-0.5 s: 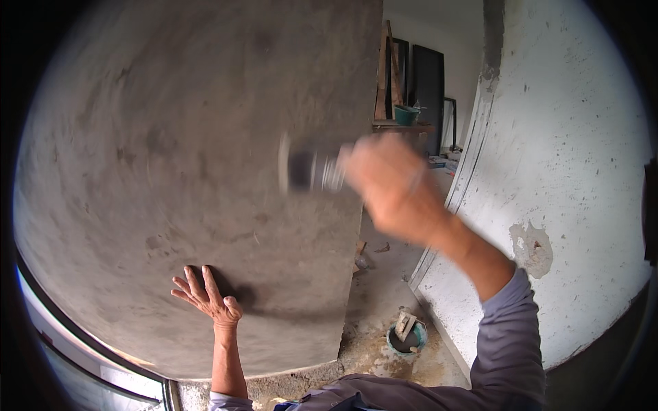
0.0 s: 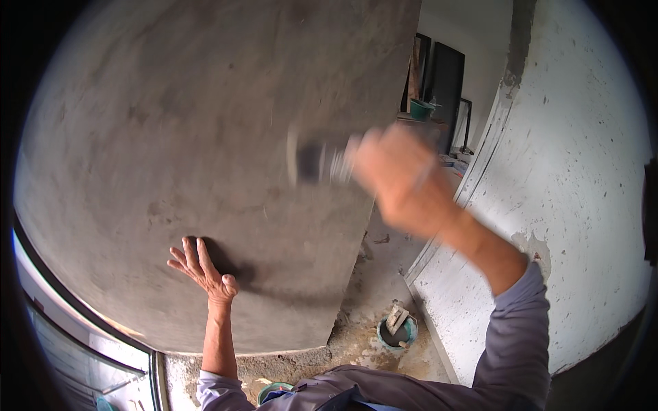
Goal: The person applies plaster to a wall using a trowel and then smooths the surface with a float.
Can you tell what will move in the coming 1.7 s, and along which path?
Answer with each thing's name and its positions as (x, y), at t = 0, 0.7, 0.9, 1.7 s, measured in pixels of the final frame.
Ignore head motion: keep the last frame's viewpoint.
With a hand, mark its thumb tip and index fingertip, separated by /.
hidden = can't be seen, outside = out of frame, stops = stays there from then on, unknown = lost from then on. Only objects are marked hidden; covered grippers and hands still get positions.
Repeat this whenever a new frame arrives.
steel plastering trowel: (311, 159) (324, 341) (327, 377) outside
left hand: (227, 275)/(196, 238) (362, 405)/(350, 406) (382, 410)/outside outside
right hand: (371, 169)/(366, 165) (330, 331)/(320, 342) (320, 372)/(320, 378) outside

